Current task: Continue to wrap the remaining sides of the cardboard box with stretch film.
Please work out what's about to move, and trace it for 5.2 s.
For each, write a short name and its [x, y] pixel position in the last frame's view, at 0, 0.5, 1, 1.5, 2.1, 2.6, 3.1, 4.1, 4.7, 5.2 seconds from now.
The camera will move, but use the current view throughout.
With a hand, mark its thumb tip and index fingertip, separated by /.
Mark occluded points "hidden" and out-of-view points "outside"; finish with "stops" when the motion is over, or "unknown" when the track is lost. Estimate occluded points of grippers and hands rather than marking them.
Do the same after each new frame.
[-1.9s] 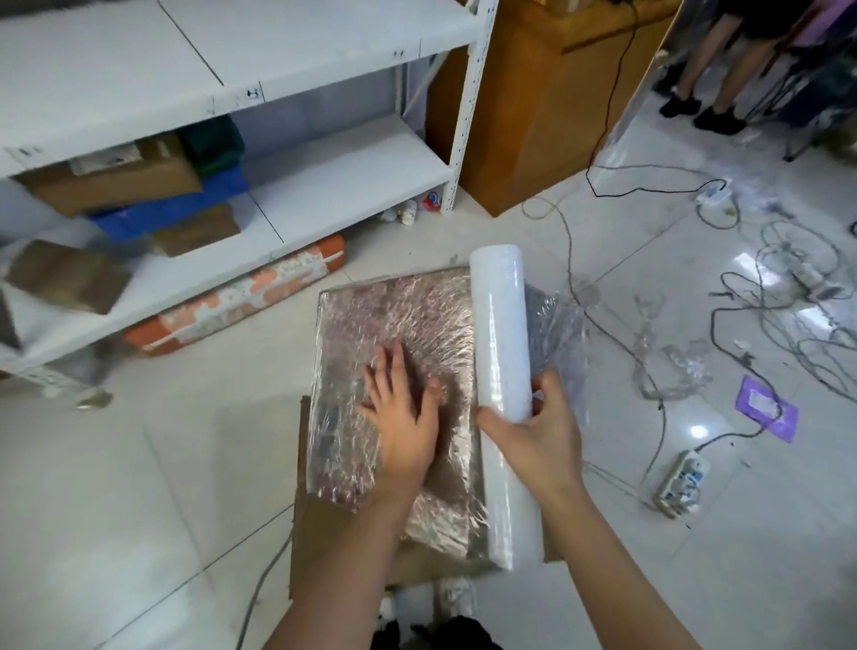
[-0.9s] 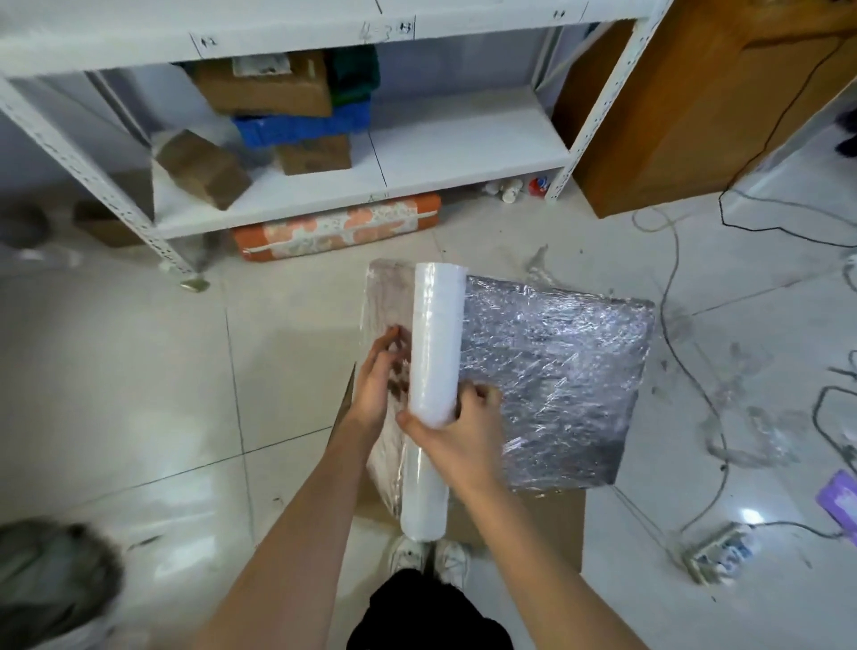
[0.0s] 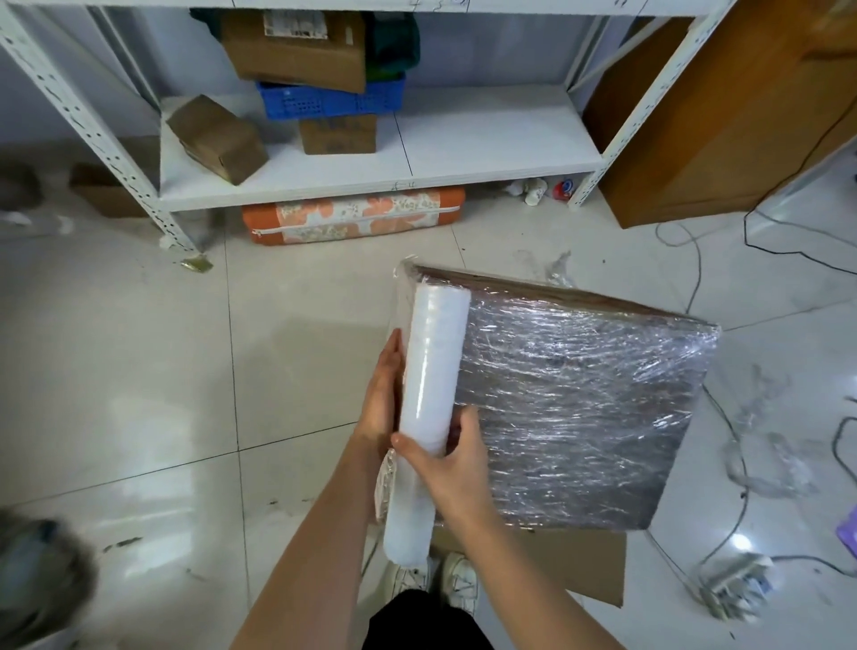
roll of stretch film: [426, 421] [416, 423] [450, 406] [465, 419] [505, 423] [528, 405] [525, 409] [560, 390] [569, 392] [592, 391]
film-wrapped cardboard box: [549, 405] [531, 400] [527, 392] [526, 393] [530, 402] [563, 403] [563, 401] [585, 384] stops
left hand: [410, 345]/[431, 353] [394, 345]/[384, 329] [390, 342]/[379, 326] [387, 345]/[376, 328] [390, 351]/[378, 333] [434, 322]/[422, 306] [422, 349]/[400, 316] [487, 353]/[463, 322] [480, 359]/[457, 321] [477, 359]/[455, 322]
right hand: [386, 440]/[432, 420] [379, 433]/[430, 411] [409, 421]/[456, 388] [428, 426]/[463, 387] [460, 429]/[496, 394] [484, 403]/[521, 376] [491, 400]/[524, 376] [525, 378]/[560, 362] [542, 376]/[577, 369] [556, 375]/[602, 365]

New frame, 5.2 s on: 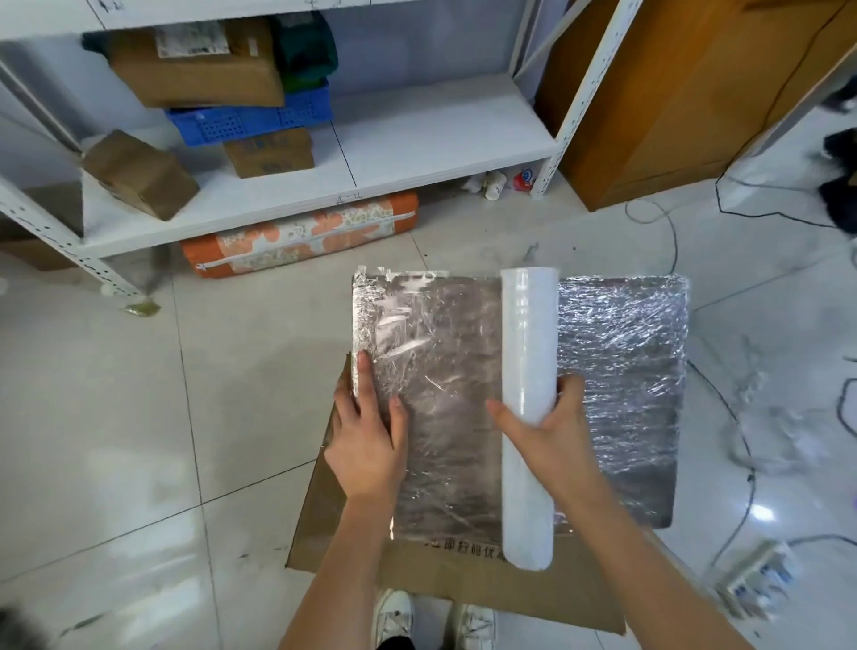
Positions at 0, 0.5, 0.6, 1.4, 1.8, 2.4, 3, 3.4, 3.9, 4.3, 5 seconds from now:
roll of stretch film: [529, 415] [527, 403] [524, 398] [562, 397] [562, 391] [564, 392] [579, 397] [575, 406] [575, 409] stops
film-wrapped cardboard box: [520, 405] [516, 394] [512, 389] [516, 392] [515, 386] [512, 389] [517, 394] [515, 400] [518, 399] stops
left hand: [396, 393]/[368, 352] [433, 431]/[415, 388] [432, 425]/[414, 382] [432, 452]/[411, 406] [490, 452]/[470, 398] [483, 445]/[465, 397] [524, 459]/[509, 407] [518, 458]/[504, 407] [489, 380]/[466, 330] [441, 317]/[409, 272] [520, 322]/[496, 277]
right hand: [484, 402]/[540, 382] [491, 388]/[531, 370] [491, 403]/[523, 366] [515, 396]/[576, 371] [514, 384]/[567, 374] [527, 406]/[573, 379] [540, 395]/[592, 379] [532, 407]/[578, 386] [537, 415]/[577, 391] [537, 412]/[574, 389] [535, 414]/[582, 385]

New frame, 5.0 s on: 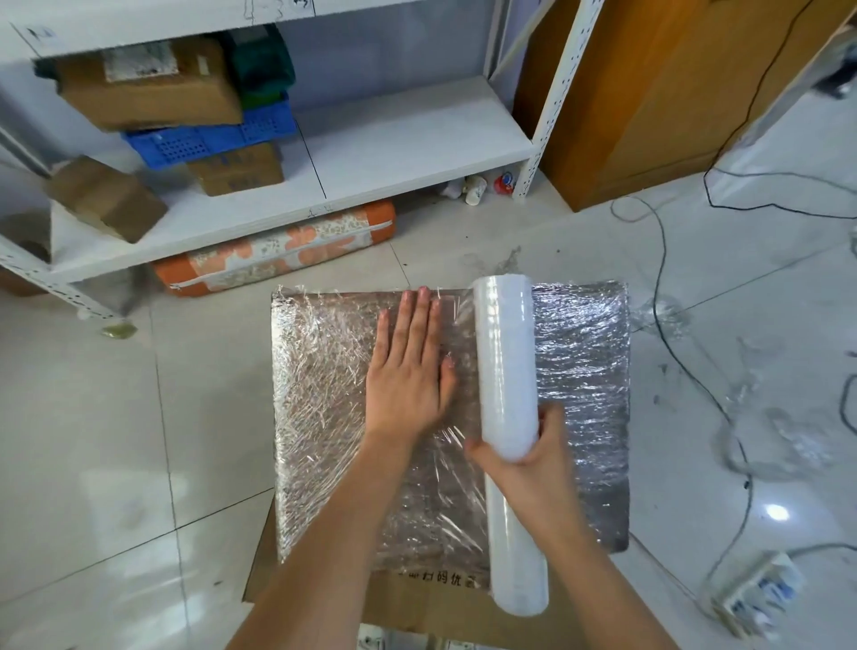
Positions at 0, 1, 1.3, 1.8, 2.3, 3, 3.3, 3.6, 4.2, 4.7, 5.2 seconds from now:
roll of stretch film: [512, 441] [540, 414] [536, 425] [569, 437] [569, 434] [573, 437] [565, 455] [600, 459] [602, 440] [612, 445] [636, 435]
film-wrapped cardboard box: [453, 428] [451, 417] [450, 418] [454, 434] [447, 431] [451, 438] [450, 442] [454, 446] [458, 438] [446, 437] [443, 430]
left hand: [447, 345]/[425, 297] [470, 413]/[449, 368] [469, 416]/[447, 370] [472, 439]/[451, 390] [499, 511]/[486, 456] [511, 432]/[499, 379] [512, 443]/[495, 390] [513, 448]/[501, 391] [509, 401]/[495, 343] [526, 371]/[506, 314] [530, 363]/[506, 305]
right hand: [464, 445]/[517, 411] [504, 406]/[539, 394] [498, 429]/[550, 404] [528, 419]/[582, 411] [531, 420]/[579, 413] [530, 430]/[577, 411] [524, 460]/[581, 431] [546, 448]/[612, 411] [579, 419]/[601, 424] [570, 432]/[623, 415] [602, 396]/[649, 400]

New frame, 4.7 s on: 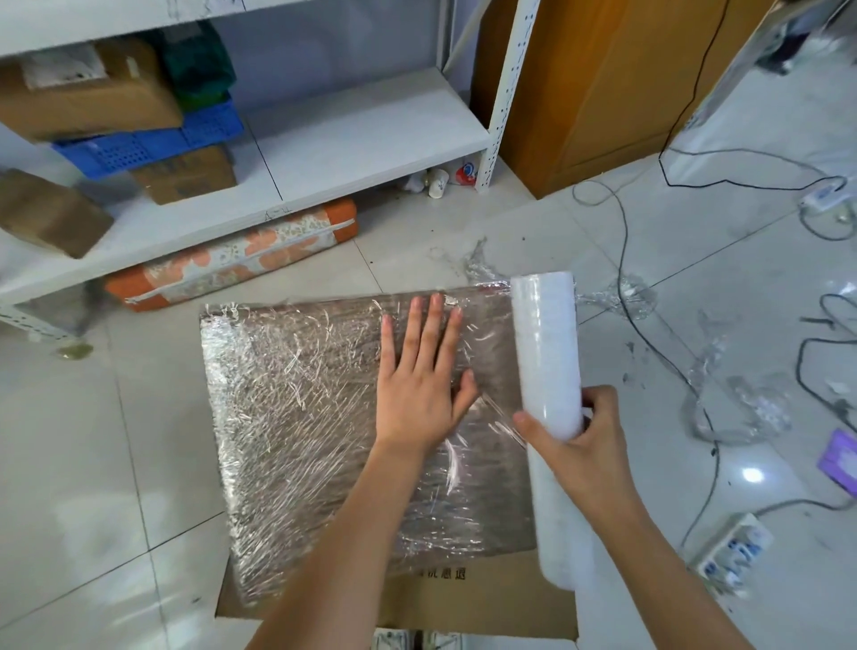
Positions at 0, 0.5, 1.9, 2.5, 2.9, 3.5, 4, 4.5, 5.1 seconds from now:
roll of stretch film: [554, 426] [579, 415] [593, 416] [598, 423] [593, 411] [592, 413] [596, 424] [581, 410] [604, 394]
left hand: [470, 360]/[448, 305] [473, 352]/[445, 296] [475, 317]/[443, 288] [511, 426]/[489, 366] [505, 419]/[489, 365] [520, 458]/[510, 407] [480, 499]/[456, 454] [519, 457]/[496, 412] [518, 446]/[495, 400]
right hand: [514, 417]/[565, 396] [544, 379]/[590, 379] [566, 389]/[602, 380] [577, 409]/[588, 405] [569, 397]/[585, 394] [564, 398]/[585, 399] [570, 413]/[588, 403] [551, 444]/[582, 402] [563, 417]/[605, 386]

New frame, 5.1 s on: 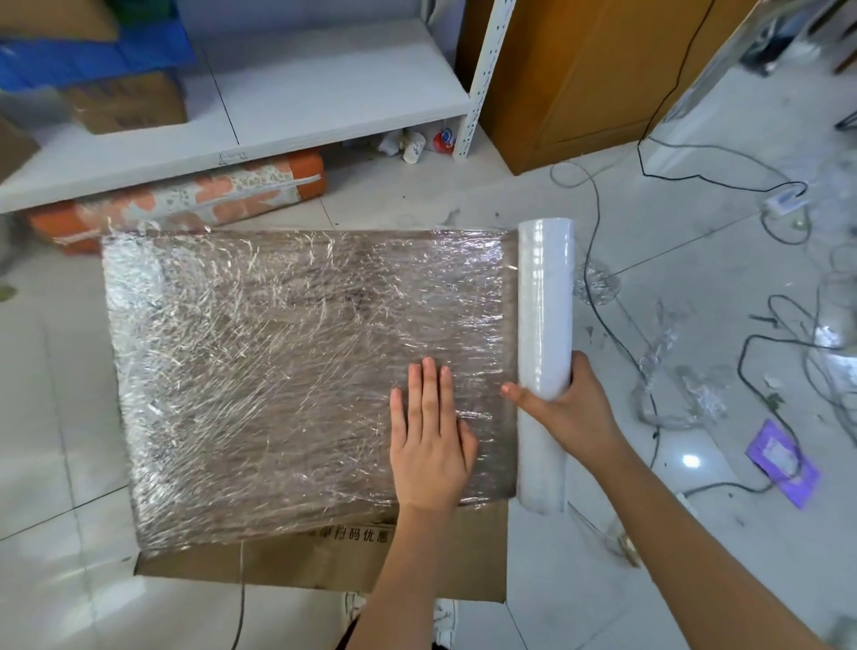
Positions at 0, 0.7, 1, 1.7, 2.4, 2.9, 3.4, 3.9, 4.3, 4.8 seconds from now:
roll of stretch film: [544, 363] [549, 368] [548, 369] [546, 374] [545, 373] [540, 360] [542, 365] [544, 372] [541, 373] [538, 404]
film-wrapped cardboard box: [319, 379] [326, 385] [325, 383] [342, 397] [355, 397] [353, 381] [352, 381] [350, 390] stops
left hand: [454, 412]/[433, 364] [489, 437]/[471, 387] [516, 444]/[500, 391] [516, 467]/[497, 406] [511, 370]/[488, 316] [425, 291]/[393, 241] [521, 260]/[507, 208] [536, 308]/[536, 250] [436, 312]/[383, 261] [427, 379]/[375, 344]
right hand: [499, 384]/[547, 356] [536, 359]/[536, 351] [533, 368]/[535, 367] [529, 384]/[537, 373] [536, 371]/[528, 359] [527, 358]/[527, 349] [531, 369]/[525, 357] [533, 376]/[529, 358] [532, 375]/[524, 353] [522, 393]/[531, 377]

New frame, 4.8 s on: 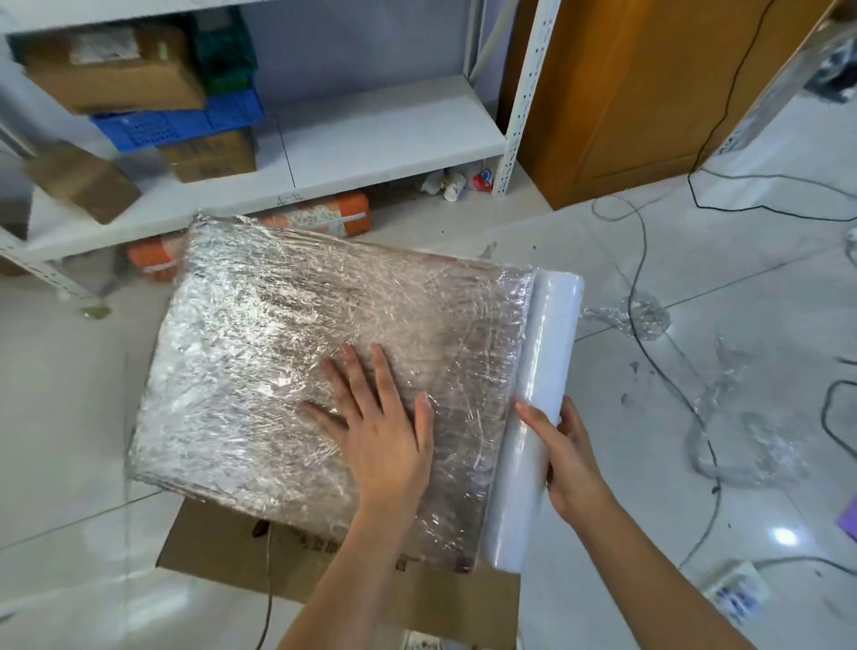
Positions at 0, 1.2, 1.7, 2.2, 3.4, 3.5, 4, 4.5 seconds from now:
roll of stretch film: [530, 418] [527, 360] [446, 354] [375, 348] [212, 368] [198, 393] [144, 532] [150, 627]
film-wrapped cardboard box: [337, 391] [382, 363] [347, 350] [283, 350] [296, 334] [299, 343] [277, 403] [264, 468]
left hand: [413, 383]/[369, 349] [444, 346]/[382, 271] [380, 342]/[320, 270] [276, 338]/[230, 269] [134, 385]/[156, 383] [122, 387]/[140, 397] [59, 547]/[105, 520] outside/[113, 610]
right hand: [513, 405]/[526, 391] [465, 329]/[530, 322] [397, 338]/[453, 333] [314, 341]/[398, 310] [122, 404]/[188, 340] [95, 422]/[177, 360] [35, 618]/[140, 483] outside/[138, 590]

